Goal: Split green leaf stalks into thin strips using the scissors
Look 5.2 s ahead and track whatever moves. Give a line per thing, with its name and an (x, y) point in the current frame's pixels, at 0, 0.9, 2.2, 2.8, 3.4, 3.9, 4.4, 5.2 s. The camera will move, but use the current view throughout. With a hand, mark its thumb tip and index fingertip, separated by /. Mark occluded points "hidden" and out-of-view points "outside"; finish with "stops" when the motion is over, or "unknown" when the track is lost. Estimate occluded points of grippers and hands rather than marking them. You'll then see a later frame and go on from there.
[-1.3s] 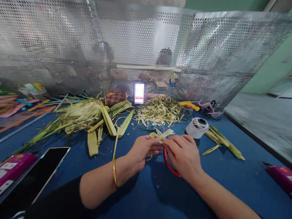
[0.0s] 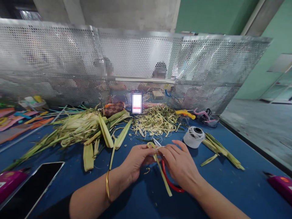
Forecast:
interwoven pale green leaf strips: (155, 153) (163, 156) (156, 149) (158, 150) (161, 155) (161, 158) (164, 159) (168, 165)
left hand: (162, 151)/(160, 149) (168, 159)/(169, 162) (160, 151)/(160, 152) (160, 150)/(159, 152) (163, 154)/(162, 156) (162, 158)/(163, 159) (162, 168)/(165, 173) (174, 171)/(168, 176)
right hand: (165, 154)/(157, 151) (166, 150)/(168, 158) (161, 160)/(160, 165) (164, 149)/(164, 155) (165, 153)/(163, 155) (166, 157)/(170, 166) (166, 161)/(163, 160) (167, 146)/(170, 153)

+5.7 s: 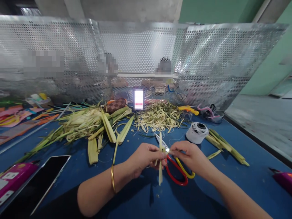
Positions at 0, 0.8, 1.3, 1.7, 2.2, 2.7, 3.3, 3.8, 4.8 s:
interwoven pale green leaf strips: (162, 153) (160, 151) (157, 146) (156, 145) (159, 147) (165, 155) (169, 164) (163, 151) (159, 145)
left hand: (170, 155)/(165, 161) (167, 149)/(164, 156) (165, 146)/(163, 150) (161, 142)/(162, 146) (164, 149)/(163, 149) (170, 156)/(168, 160) (174, 168)/(170, 177) (167, 156)/(168, 155) (164, 145)/(164, 145)
right hand: (170, 150)/(171, 158) (162, 175)/(153, 170) (162, 172)/(155, 171) (165, 154)/(166, 151) (168, 149)/(173, 160) (173, 140)/(175, 144) (165, 151)/(169, 159) (163, 164)/(158, 164) (170, 151)/(167, 148)

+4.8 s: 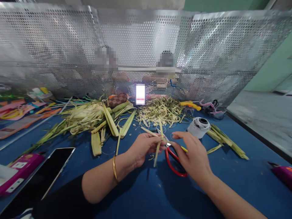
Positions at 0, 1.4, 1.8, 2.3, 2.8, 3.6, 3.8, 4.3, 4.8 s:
interwoven pale green leaf strips: (161, 139) (168, 150) (166, 147) (163, 140) (163, 140) (162, 141) (163, 141) (169, 152) (171, 153)
left hand: (166, 138)/(166, 139) (175, 152)/(170, 157) (170, 140)/(170, 152) (171, 143)/(168, 142) (171, 143)/(165, 143) (166, 138)/(165, 142) (166, 137)/(166, 144) (175, 152)/(169, 160) (177, 156)/(169, 165)
right hand: (172, 144)/(168, 142) (173, 137)/(174, 147) (179, 131)/(175, 136) (163, 155)/(161, 157) (166, 154)/(166, 160) (167, 148)/(170, 159) (171, 139)/(170, 147) (175, 137)/(176, 132) (170, 139)/(172, 148)

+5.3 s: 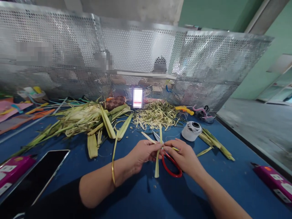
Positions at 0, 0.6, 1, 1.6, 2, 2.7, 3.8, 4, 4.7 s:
interwoven pale green leaf strips: (160, 146) (148, 150) (144, 145) (145, 151) (154, 174) (146, 158) (143, 152) (143, 153) (142, 150)
left hand: (165, 144)/(165, 148) (153, 149)/(150, 150) (145, 152)/(147, 142) (150, 153)/(149, 149) (162, 174)/(157, 184) (147, 153)/(149, 163) (149, 157)/(149, 155) (150, 156)/(149, 153) (148, 153)/(146, 149)
right hand: (166, 145)/(164, 148) (148, 157)/(152, 167) (146, 151)/(149, 157) (153, 156)/(151, 160) (150, 157)/(149, 158) (152, 158)/(148, 157) (140, 169)/(138, 171) (145, 163)/(143, 166) (151, 153)/(155, 165)

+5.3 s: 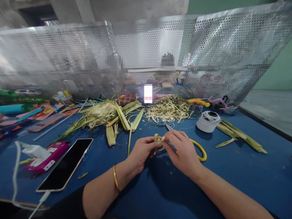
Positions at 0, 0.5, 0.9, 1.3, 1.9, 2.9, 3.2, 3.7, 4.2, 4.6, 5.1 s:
interwoven pale green leaf strips: (158, 139) (161, 141) (157, 138) (155, 138) (158, 140) (159, 139) (160, 140) (162, 142) (165, 147) (171, 153) (168, 152)
left hand: (165, 143)/(165, 143) (170, 146)/(168, 147) (161, 137)/(160, 141) (161, 138)/(160, 138) (162, 138)/(162, 139) (166, 140)/(163, 143) (165, 143)/(163, 142) (164, 146)/(164, 145) (166, 149)/(167, 152) (175, 155)/(168, 162) (175, 156)/(168, 162)
right hand: (164, 141)/(162, 145) (165, 140)/(165, 143) (166, 139)/(165, 139) (161, 146)/(160, 150) (166, 137)/(167, 139) (167, 135)/(164, 135) (164, 138)/(164, 142) (164, 142)/(165, 146) (164, 139)/(166, 145) (167, 138)/(170, 142) (167, 134)/(170, 140)

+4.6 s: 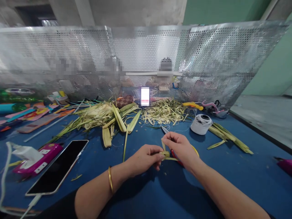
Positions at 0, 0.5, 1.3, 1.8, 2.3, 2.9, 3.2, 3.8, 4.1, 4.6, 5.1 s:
interwoven pale green leaf strips: (165, 154) (163, 153) (154, 142) (153, 140) (147, 141) (148, 139) (155, 148) (158, 150) (159, 154) (160, 156) (157, 150)
left hand: (169, 155)/(162, 163) (169, 157)/(162, 163) (160, 143)/(159, 148) (159, 142)/(159, 147) (154, 136)/(154, 140) (156, 138)/(154, 141) (164, 152)/(161, 150) (164, 150)/(162, 152) (165, 155)/(163, 161) (168, 158)/(166, 162) (164, 150)/(164, 154)
right hand: (162, 139)/(164, 144) (162, 136)/(165, 142) (154, 152)/(151, 154) (151, 157)/(147, 154) (153, 150)/(153, 146) (160, 141)/(164, 151) (159, 136)/(162, 143) (162, 136)/(164, 142) (159, 140)/(160, 146) (158, 142)/(159, 146) (163, 137)/(165, 142)

